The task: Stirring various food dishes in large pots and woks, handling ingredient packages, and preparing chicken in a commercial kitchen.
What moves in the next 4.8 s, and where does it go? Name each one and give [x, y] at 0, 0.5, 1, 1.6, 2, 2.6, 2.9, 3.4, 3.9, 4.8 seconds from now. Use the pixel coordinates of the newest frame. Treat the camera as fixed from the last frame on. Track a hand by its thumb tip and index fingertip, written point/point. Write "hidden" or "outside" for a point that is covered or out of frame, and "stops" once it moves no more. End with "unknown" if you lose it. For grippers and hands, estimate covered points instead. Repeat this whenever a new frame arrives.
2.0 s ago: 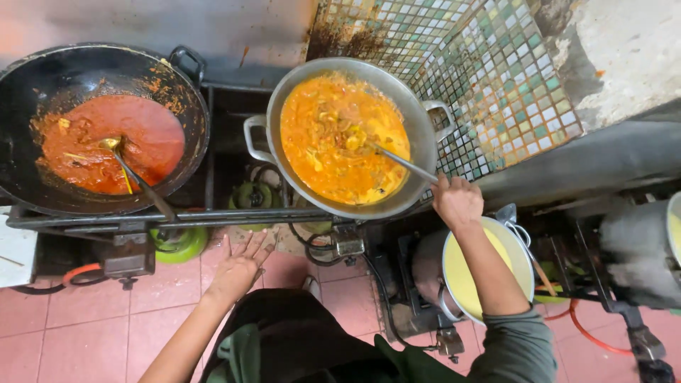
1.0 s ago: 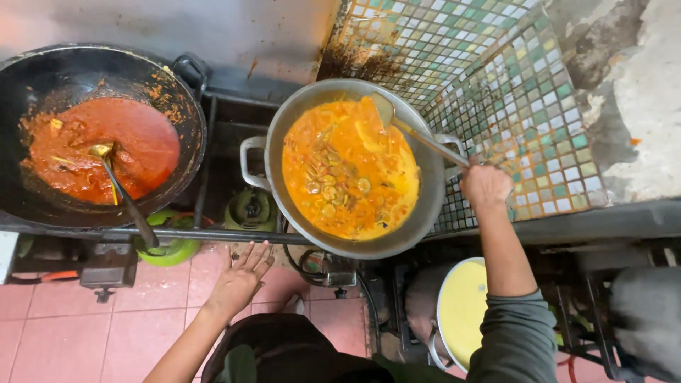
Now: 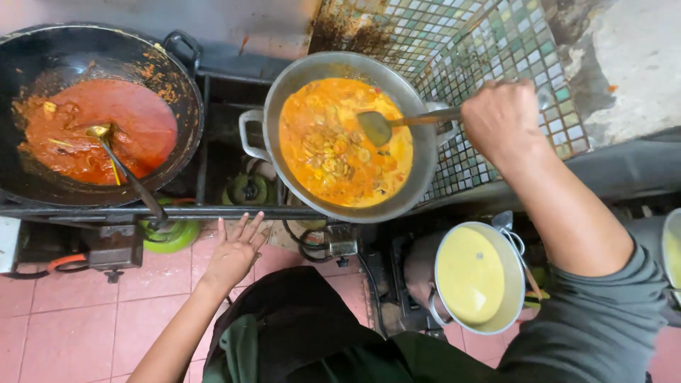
long metal spatula: [424, 119] [419, 184] [379, 180] [389, 162] [439, 155] [381, 197] [365, 179] [403, 156] [414, 189] [385, 173]
right hand: [481, 113]/[484, 117] [459, 189]/[472, 188] [393, 201]/[399, 197] [427, 206]/[434, 192] [466, 173]/[470, 172] [400, 214]/[404, 217] [381, 206]/[386, 205] [446, 206]/[450, 191] [434, 220]/[441, 214] [416, 223]/[424, 209]

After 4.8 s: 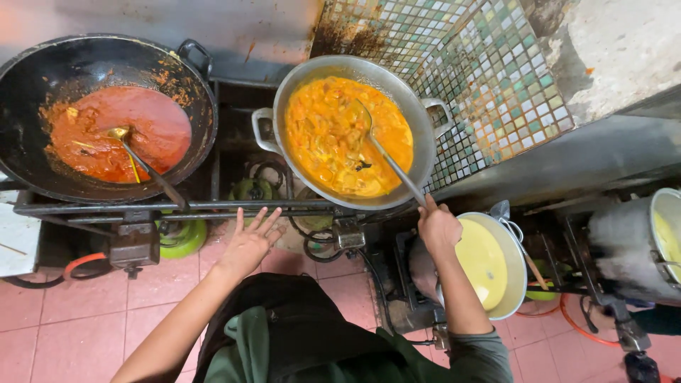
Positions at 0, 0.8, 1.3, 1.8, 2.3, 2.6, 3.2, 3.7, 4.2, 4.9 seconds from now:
long metal spatula: [390, 163] [353, 156] [352, 178] hidden hidden hidden hidden hidden hidden hidden
left hand: [265, 249]/[283, 228] [220, 276]/[238, 246] [264, 297]/[287, 276] outside outside outside outside outside outside outside
right hand: [422, 208]/[428, 195] [374, 216]/[378, 196] [328, 277]/[351, 258] outside outside outside outside outside outside outside

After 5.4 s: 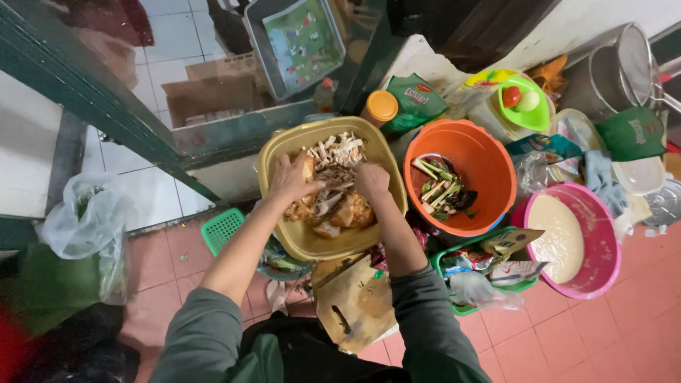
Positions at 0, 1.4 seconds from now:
browned chicken piece: [304, 169] [299, 191]
pile of shredded chicken: [343, 154] [340, 174]
left hand: [323, 187]/[303, 150] [303, 209]/[308, 195]
right hand: [361, 177]/[359, 172] [318, 229]/[324, 205]

